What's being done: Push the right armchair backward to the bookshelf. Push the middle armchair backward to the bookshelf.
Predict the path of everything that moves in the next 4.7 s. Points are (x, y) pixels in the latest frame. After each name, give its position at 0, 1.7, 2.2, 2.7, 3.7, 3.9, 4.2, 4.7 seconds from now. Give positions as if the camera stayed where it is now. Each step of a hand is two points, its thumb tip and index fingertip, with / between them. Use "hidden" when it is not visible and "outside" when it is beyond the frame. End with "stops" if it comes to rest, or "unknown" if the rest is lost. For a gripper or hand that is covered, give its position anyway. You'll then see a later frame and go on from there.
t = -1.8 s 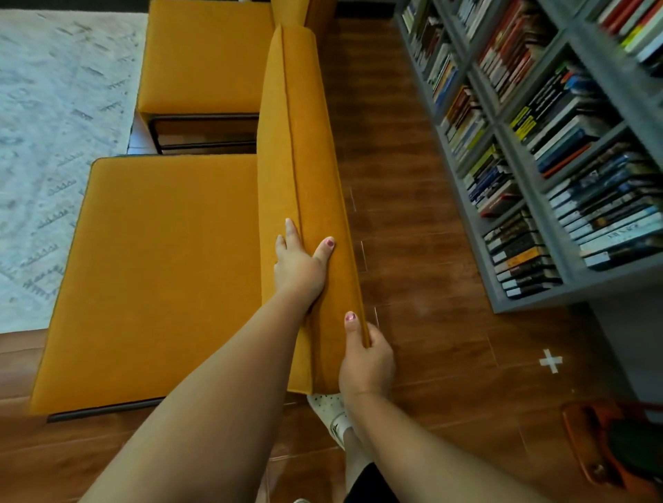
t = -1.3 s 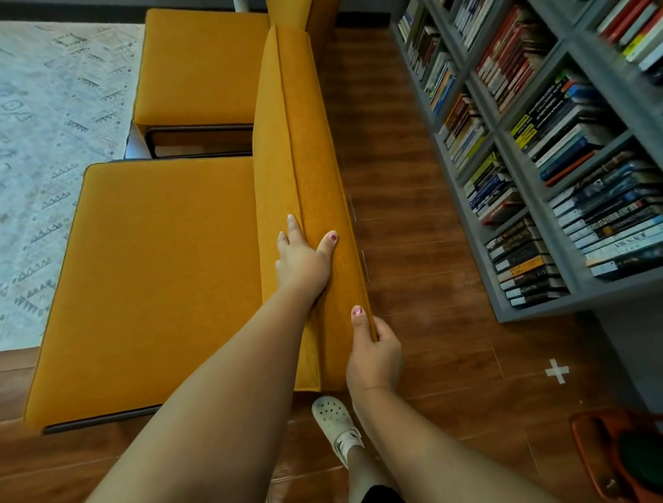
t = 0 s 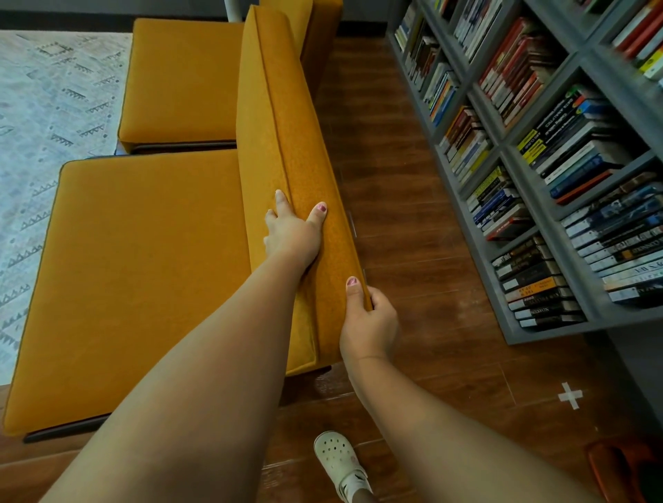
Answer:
mustard yellow padded chair: (197, 264) (234, 251) stops
left hand: (319, 199)/(270, 190) outside/(14, 378) unknown
right hand: (354, 274)/(350, 285) (325, 311)/(363, 290) unknown

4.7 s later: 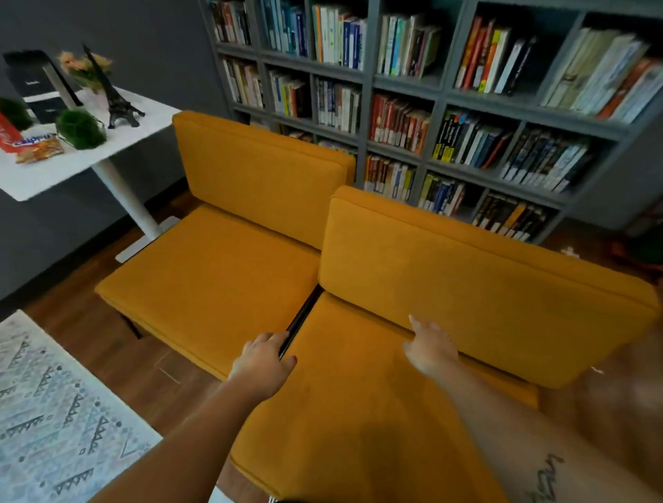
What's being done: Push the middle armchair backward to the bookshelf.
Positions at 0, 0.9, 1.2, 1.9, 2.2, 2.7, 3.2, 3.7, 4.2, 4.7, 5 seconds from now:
mustard yellow padded chair: (420, 358) (420, 358) (430, 345) (431, 337) (431, 338) (432, 326) (432, 313) (434, 305) (436, 300) (435, 294) (436, 290)
left hand: (296, 349)/(286, 324) (363, 233)/(363, 206) (363, 227)/(370, 190) (367, 225)/(378, 185) (368, 225)/(379, 186) (373, 216)/(384, 178) (379, 208)/(390, 171) (383, 203)/(393, 168) (384, 200)/(394, 164) stops
right hand: (404, 336)/(413, 311) (403, 240)/(426, 212) (399, 242)/(423, 206) (402, 235)/(423, 202) (402, 235)/(425, 202) (408, 227)/(431, 194) (413, 217)/(435, 186) (415, 213)/(437, 182) (416, 210)/(438, 180) stops

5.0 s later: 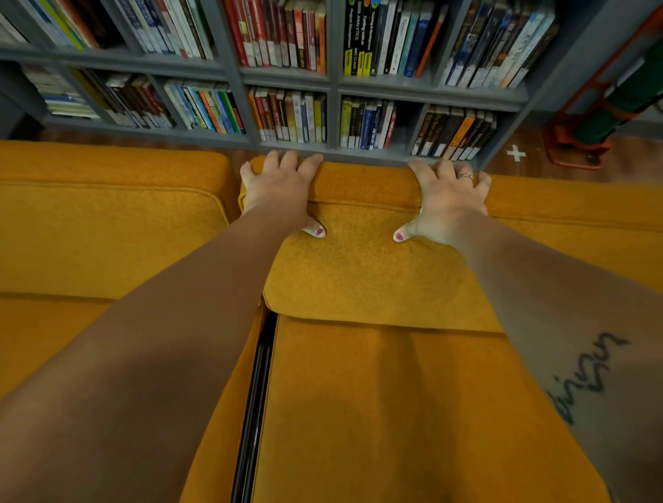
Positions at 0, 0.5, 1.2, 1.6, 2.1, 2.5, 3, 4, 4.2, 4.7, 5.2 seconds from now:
mustard yellow padded chair: (440, 334) (441, 337) (447, 336) (444, 334) (428, 347) (411, 348) (369, 374) (386, 359) (388, 357) (396, 345) (413, 333)
left hand: (325, 230)/(318, 147) (323, 232)/(315, 148) (322, 224)/(314, 145) (319, 222)/(316, 148) (312, 236)/(292, 169) (244, 411)/(212, 376) outside outside outside outside outside
right hand: (391, 233)/(412, 156) (391, 234)/(411, 158) (391, 232)/(409, 158) (390, 227)/(412, 157) (389, 223)/(420, 155) (389, 242)/(409, 187) (298, 463)/(266, 451) outside/(259, 460) outside/(259, 460) outside/(259, 461) outside/(260, 460)

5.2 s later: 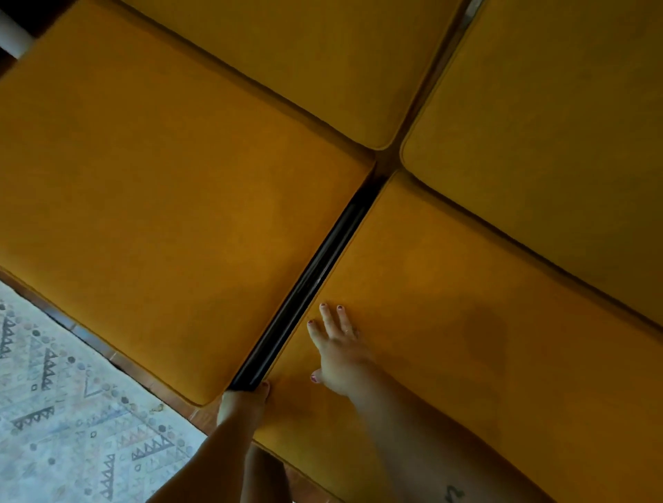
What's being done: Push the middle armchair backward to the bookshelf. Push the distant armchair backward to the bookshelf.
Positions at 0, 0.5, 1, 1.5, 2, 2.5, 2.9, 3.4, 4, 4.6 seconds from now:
left hand: (267, 380)/(244, 395) (369, 330)/(338, 295) (583, 428)/(568, 341) unknown
right hand: (313, 369)/(310, 314) (455, 379)/(487, 343) outside unknown

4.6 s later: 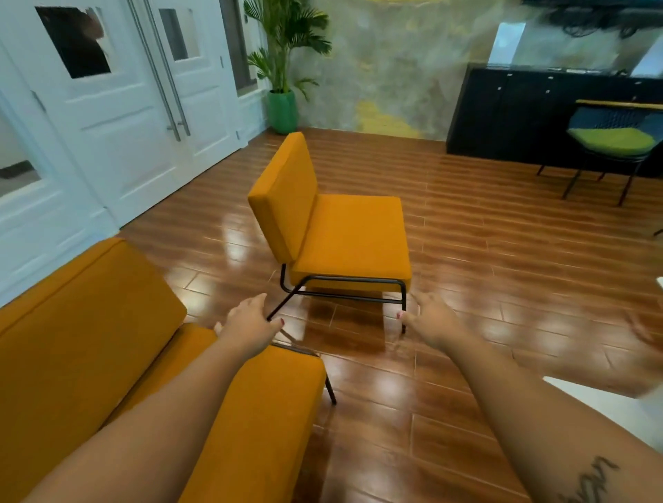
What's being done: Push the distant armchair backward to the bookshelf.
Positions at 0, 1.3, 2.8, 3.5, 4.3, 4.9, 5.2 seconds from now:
mustard yellow padded chair: (145, 399) (145, 399) (145, 399) (112, 422) (144, 395) (153, 376) (147, 386)
left hand: (283, 314)/(262, 291) (284, 218)/(260, 218) (61, 279)/(41, 309) (14, 308)/outside (35, 296)/(37, 334) (57, 277)/(65, 313) (33, 289)/(42, 332)
right hand: (395, 310)/(410, 288) (326, 190)/(322, 181) (75, 258)/(47, 267) (79, 285)/(33, 292) (86, 275)/(42, 284) (104, 258)/(71, 266) (100, 254)/(70, 268)

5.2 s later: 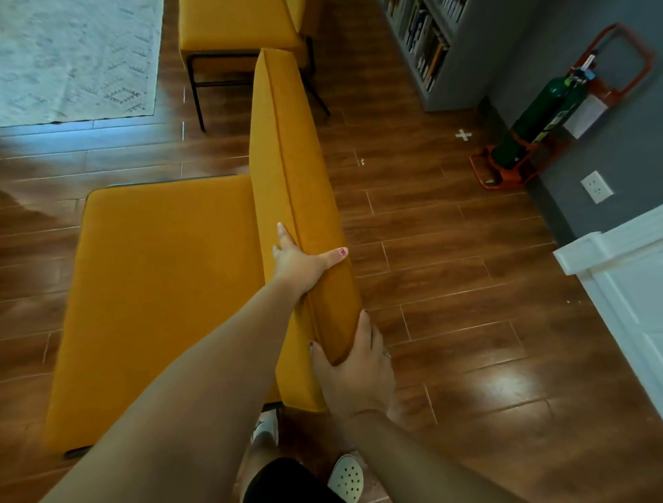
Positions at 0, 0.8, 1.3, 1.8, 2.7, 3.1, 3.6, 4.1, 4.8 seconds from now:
mustard yellow padded chair: (212, 285) (214, 269) (217, 250) (209, 226) (207, 177) (205, 155) (204, 141) (212, 145) (218, 140)
left hand: (344, 245)/(273, 225) (341, 216)/(274, 197) (336, 186)/(274, 172) (325, 155)/(269, 145) (312, 105)/(262, 99) (309, 88)/(262, 83) (304, 71)/(258, 67) (298, 56)/(250, 55) (284, 18)/(242, 17)
right hand: (310, 337)/(364, 302) (312, 300)/(362, 270) (312, 257)/(358, 235) (301, 218)/(344, 203) (294, 155)/(331, 144) (290, 134)/(327, 125) (287, 114)/(322, 106) (276, 101)/(319, 91) (264, 65)/(305, 59)

